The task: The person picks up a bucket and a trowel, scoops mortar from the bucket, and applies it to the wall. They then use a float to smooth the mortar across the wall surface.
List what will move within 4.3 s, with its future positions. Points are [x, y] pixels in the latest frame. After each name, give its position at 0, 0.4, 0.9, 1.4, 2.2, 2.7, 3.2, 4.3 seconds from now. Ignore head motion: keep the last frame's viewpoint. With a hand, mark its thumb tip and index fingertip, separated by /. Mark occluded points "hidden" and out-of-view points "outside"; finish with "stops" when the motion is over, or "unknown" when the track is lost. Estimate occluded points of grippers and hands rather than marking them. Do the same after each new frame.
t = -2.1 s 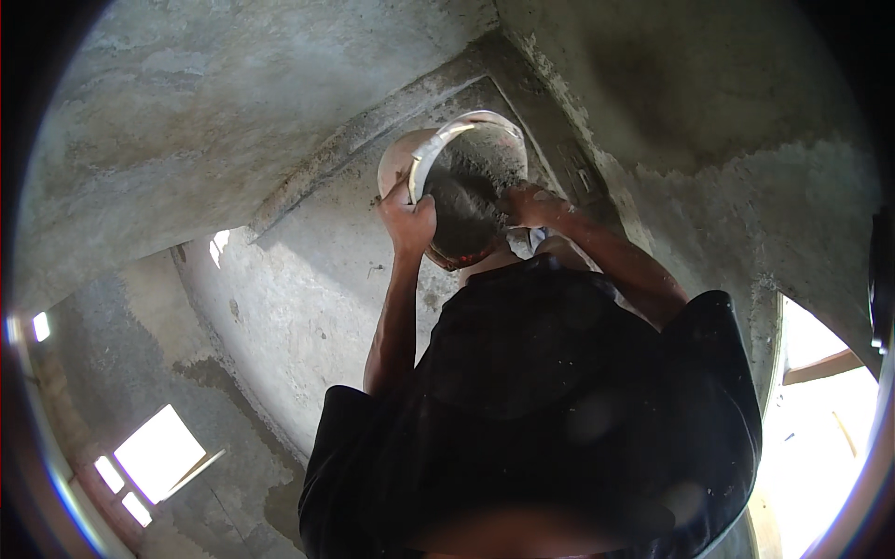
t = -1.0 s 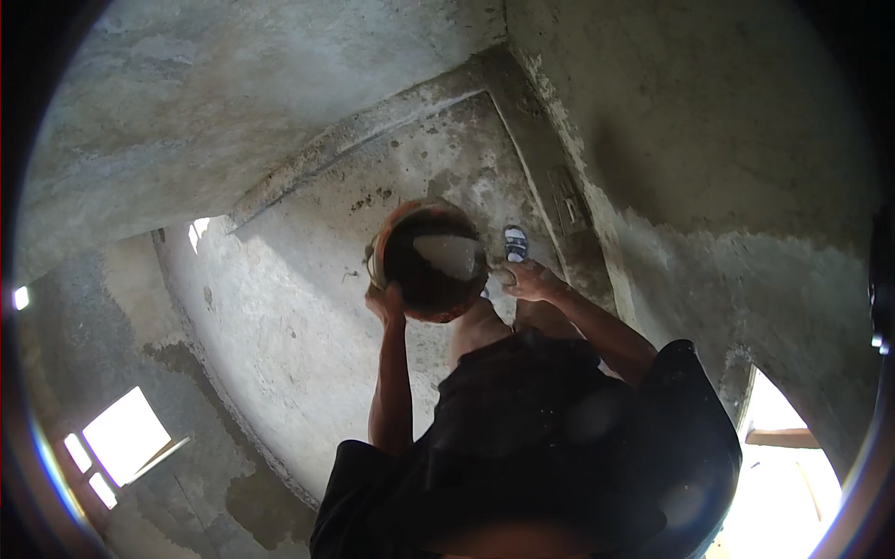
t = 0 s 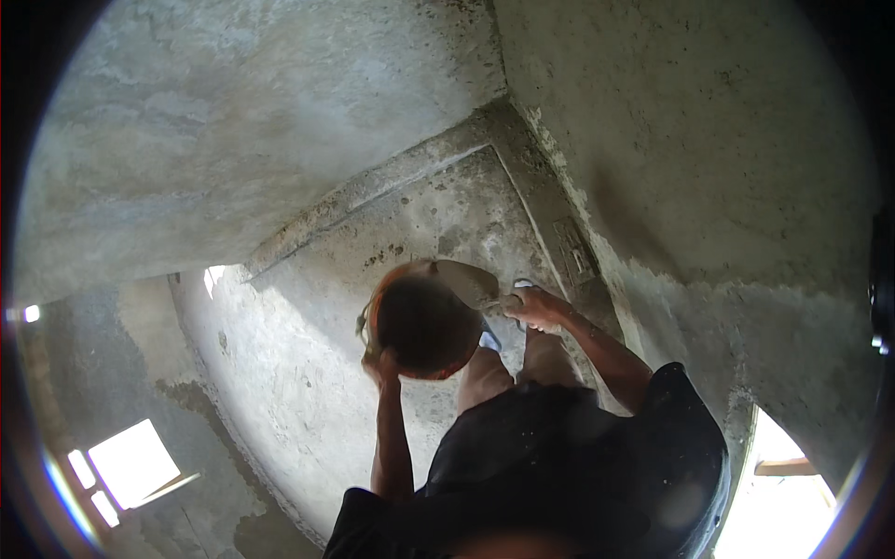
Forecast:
orange mortar bucket: [424, 320] [457, 285] [454, 280] [416, 246] [389, 244] [423, 172] [427, 199] [381, 299]
pointed trowel with wooden handle: [475, 289] [486, 269] [462, 291] [442, 254] [430, 134] [467, 182] [455, 229] [530, 196]
left hand: [388, 349]/[387, 350] [422, 293]/[418, 278] [408, 300]/[403, 274] [386, 265]/[381, 265] [352, 258]/[350, 261] [390, 178]/[389, 159] [398, 203]/[404, 178] [344, 318]/[343, 317]
right hand: [508, 312]/[512, 302] [518, 284]/[518, 272] [502, 312]/[497, 288] [483, 286]/[486, 269] [458, 163]/[459, 163] [501, 212]/[500, 190] [489, 255]/[479, 239] [540, 222]/[537, 228]

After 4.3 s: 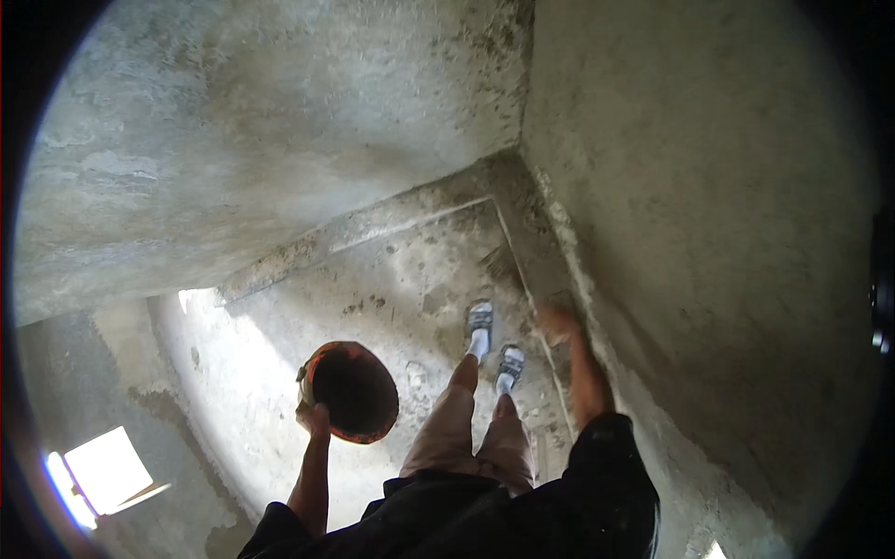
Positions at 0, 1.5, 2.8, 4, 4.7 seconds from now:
orange mortar bucket: [350, 391] [442, 456] [359, 384] [440, 419] [440, 452]
pointed trowel with wooden handle: [509, 279] [427, 424] [481, 316] [472, 361] [455, 423]
left hand: [313, 414]/[311, 410] [391, 462]/[393, 442] [326, 405]/[320, 401] [375, 448]/[371, 445] [405, 462]/[401, 443]
right hand: [519, 309]/[515, 315] [471, 450]/[459, 429] [536, 365]/[527, 340] [500, 420]/[491, 392] [483, 458]/[475, 447]

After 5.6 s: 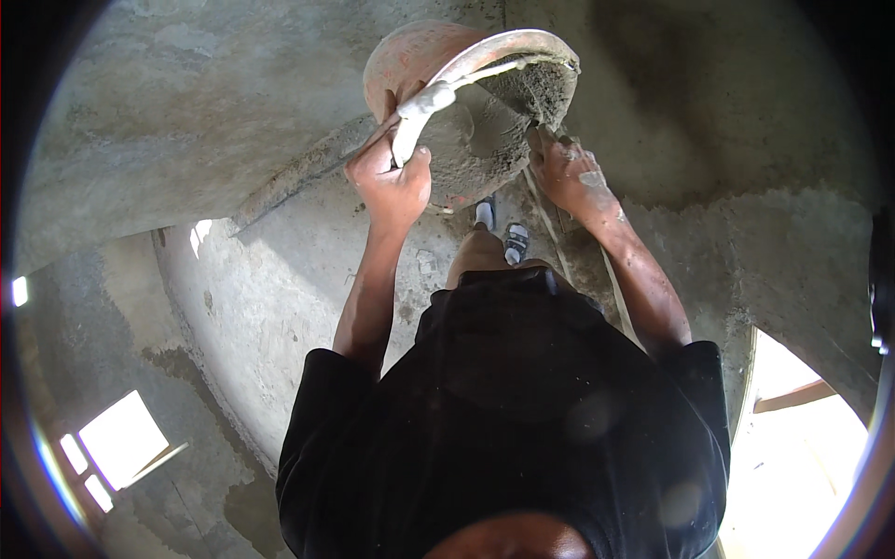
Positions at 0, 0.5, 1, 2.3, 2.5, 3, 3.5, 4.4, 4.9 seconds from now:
orange mortar bucket: [473, 112] [455, 134] [428, 139] [468, 109] [473, 108] [457, 138] [445, 130] [400, 202] [412, 217]
pointed trowel with wooden handle: [501, 123] [459, 163] [425, 182] [469, 110] [484, 121] [481, 129] [466, 119] [417, 183] [425, 189]
rectangular plastering float: [572, 203] [572, 203] [572, 203] [572, 203] [572, 203] [572, 203] [572, 203] [535, 62] outside
left hand: [414, 152]/[414, 124] [419, 138]/[429, 101] [381, 153]/[382, 128] [419, 125]/[418, 124] [431, 128]/[429, 130] [428, 159]/[422, 157] [421, 147]/[416, 144] [386, 230]/[381, 229] [402, 252]/[398, 254]
right hand: [533, 163]/[539, 136] [490, 190]/[493, 179] [460, 199]/[455, 184] [493, 151]/[505, 133] [508, 130]/[514, 114] [585, 278]/[590, 282] [572, 253]/[582, 257] [542, 80]/[553, 64] outside

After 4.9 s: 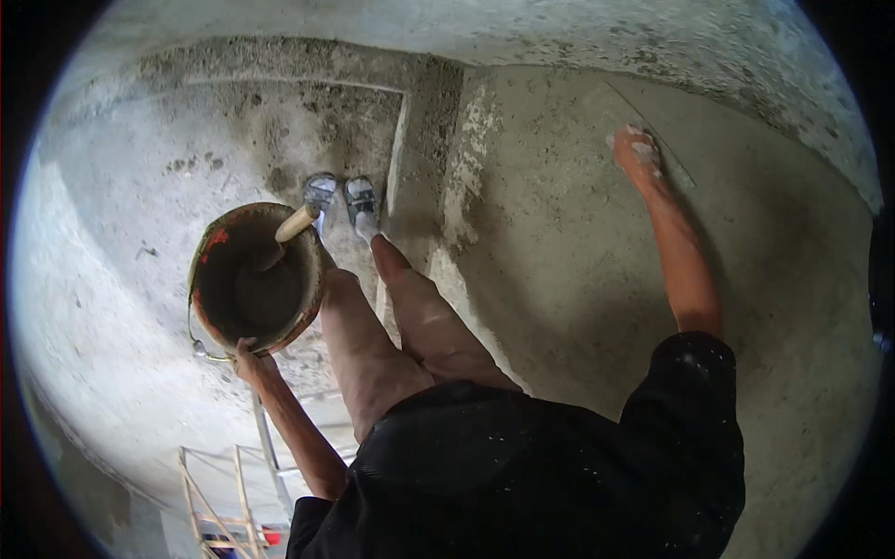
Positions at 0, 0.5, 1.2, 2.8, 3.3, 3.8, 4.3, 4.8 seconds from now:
orange mortar bucket: [257, 279] [276, 308] [265, 307] [263, 307] [266, 300] [262, 295] [261, 282] [265, 281]
pointed trowel with wooden handle: [281, 238] [297, 269] [286, 275] [287, 278] [290, 272] [286, 271] [288, 256] [292, 253]
rectangular plastering float: [639, 137] [574, 189] [638, 154] [584, 164] [617, 255] [576, 267] [544, 210] [559, 215]
left hand: [247, 341]/[237, 334] [270, 364]/[261, 360] [259, 360]/[258, 361] [251, 359]/[246, 356] [255, 354]/[252, 351] [250, 345]/[250, 347] [247, 335]/[246, 332] [251, 337]/[254, 335]
right hand: [619, 145]/[627, 146] [549, 208]/[556, 195] [629, 164]/[632, 160] [568, 168]/[567, 161] [599, 258]/[602, 249] [565, 282]/[572, 279] [527, 221]/[534, 225] [538, 233]/[545, 230]

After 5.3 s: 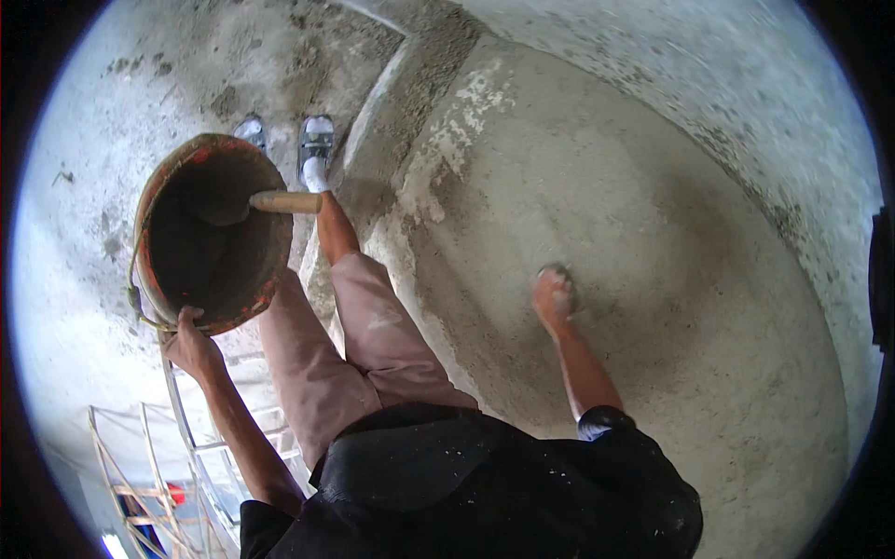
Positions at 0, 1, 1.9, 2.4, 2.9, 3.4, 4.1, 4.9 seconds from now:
orange mortar bucket: [214, 233] [228, 232] [262, 209] [248, 210] [259, 220] [273, 220] [266, 224] [264, 228]
pointed trowel with wooden handle: [255, 204] [276, 210] [312, 203] [295, 202] [308, 218] [320, 218] [313, 223] [310, 225]
rectangular plastering float: [557, 277] [550, 219] [490, 195] [514, 148] [466, 233] [529, 273] [471, 274] [445, 213]
left hand: [190, 310]/[194, 309] [193, 308]/[181, 291] [208, 285]/[198, 266] [198, 298]/[185, 275] [212, 294]/[207, 284] [217, 292]/[205, 266] [218, 300]/[204, 274] [218, 303]/[205, 283]
right hand: [541, 283]/[548, 279] [533, 217]/[539, 229] [471, 191]/[484, 196] [491, 145]/[496, 154] [446, 227]/[458, 229] [508, 264]/[509, 265] [451, 273]/[458, 272] [425, 207]/[441, 207]

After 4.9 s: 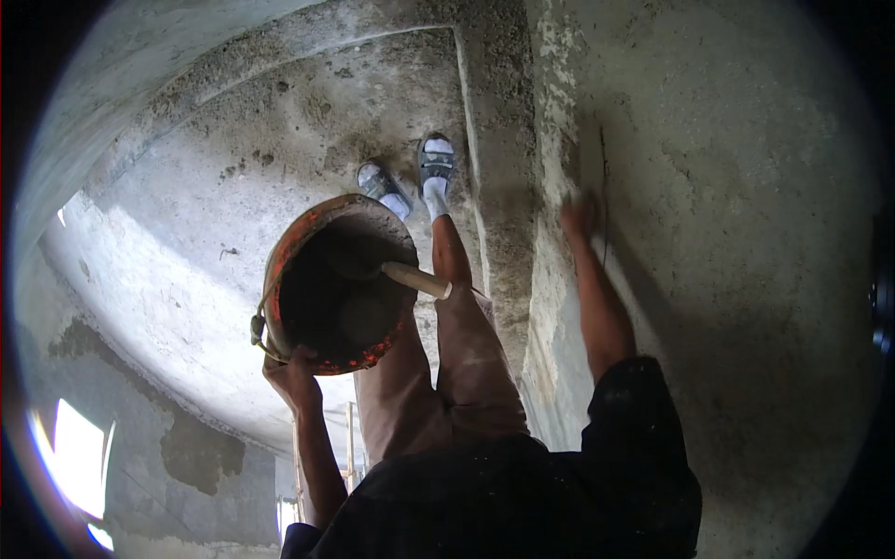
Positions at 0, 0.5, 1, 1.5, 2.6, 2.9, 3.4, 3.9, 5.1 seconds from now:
orange mortar bucket: [341, 285] [338, 284] [339, 288] [339, 291] [340, 287] [345, 276] [337, 282] [328, 286] [312, 239]
pointed trowel with wooden handle: [386, 270] [385, 269] [387, 272] [382, 273] [382, 265] [389, 254] [382, 266] [372, 273] [357, 222]
rectangular plastering float: [590, 196] [599, 256] [692, 65] [686, 113] [608, 87] [604, 110] [567, 121] [575, 164] [525, 96]
left hand: [307, 349]/[299, 336] [306, 353]/[299, 340] [310, 352]/[306, 346] [314, 353]/[310, 348] [322, 352]/[318, 342] [322, 343]/[319, 334] [318, 347]/[316, 336] [307, 344]/[305, 339] [289, 308]/[275, 293]
right hand: [565, 195]/[585, 190] [580, 250]/[596, 250] [647, 62]/[653, 88] [658, 95]/[663, 123] [581, 102]/[603, 116] [584, 135]/[598, 150] [582, 117]/[579, 137] [582, 169]/[592, 186] [527, 102]/[531, 111]

